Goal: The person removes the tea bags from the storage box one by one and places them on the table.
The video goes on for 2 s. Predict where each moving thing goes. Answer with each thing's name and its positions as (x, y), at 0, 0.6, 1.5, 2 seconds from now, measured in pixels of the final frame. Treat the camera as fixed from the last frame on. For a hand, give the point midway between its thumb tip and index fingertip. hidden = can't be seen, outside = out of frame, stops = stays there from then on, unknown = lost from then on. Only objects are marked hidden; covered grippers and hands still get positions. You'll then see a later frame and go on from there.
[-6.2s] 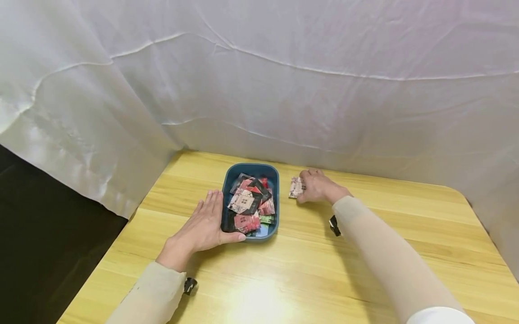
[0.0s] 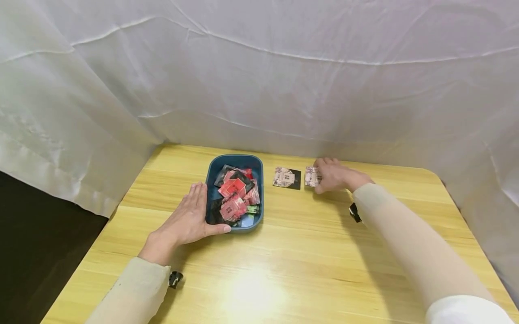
beige and black tea bag: (314, 177) (310, 179) (309, 180) (314, 188)
right hand: (316, 181) (314, 181) (313, 183) (293, 164)

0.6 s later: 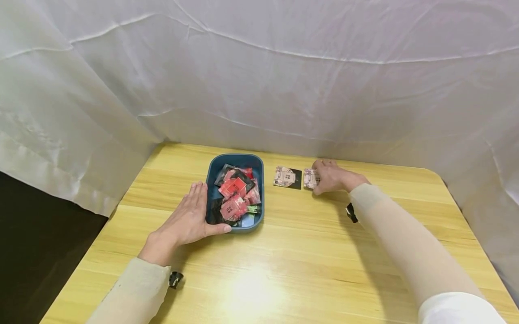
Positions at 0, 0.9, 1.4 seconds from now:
right hand: (314, 181) (313, 183) (294, 163)

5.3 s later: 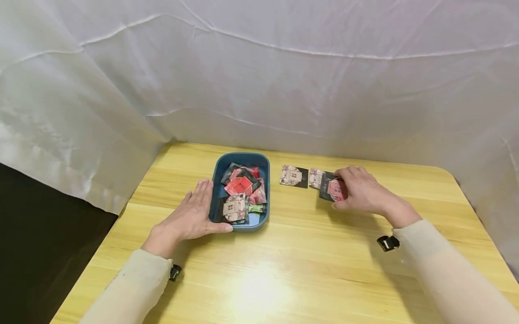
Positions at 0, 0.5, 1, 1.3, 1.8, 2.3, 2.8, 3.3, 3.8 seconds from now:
pink and black tea bag: (334, 188) (335, 189) (359, 182) (360, 181) (356, 184) (351, 184) (351, 184) (349, 185) (353, 193)
right hand: (335, 190) (337, 190) (361, 183) (363, 181) (359, 185) (352, 185) (352, 186) (351, 185) (329, 169)

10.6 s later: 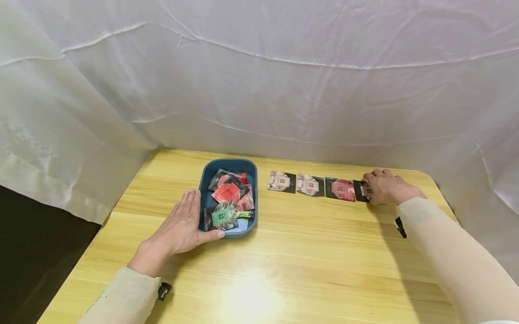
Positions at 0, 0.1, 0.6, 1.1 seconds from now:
right hand: (368, 189) (369, 189) (355, 178) (299, 173)

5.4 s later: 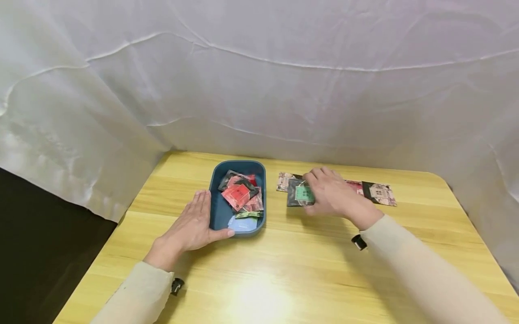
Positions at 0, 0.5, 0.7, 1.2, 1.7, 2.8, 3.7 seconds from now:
green and black tea bag: (301, 193) (345, 193) (366, 190) (411, 187) (414, 192) (404, 196) (404, 196)
right hand: (305, 193) (348, 194) (369, 191) (412, 187) (416, 194) (394, 184) (273, 180)

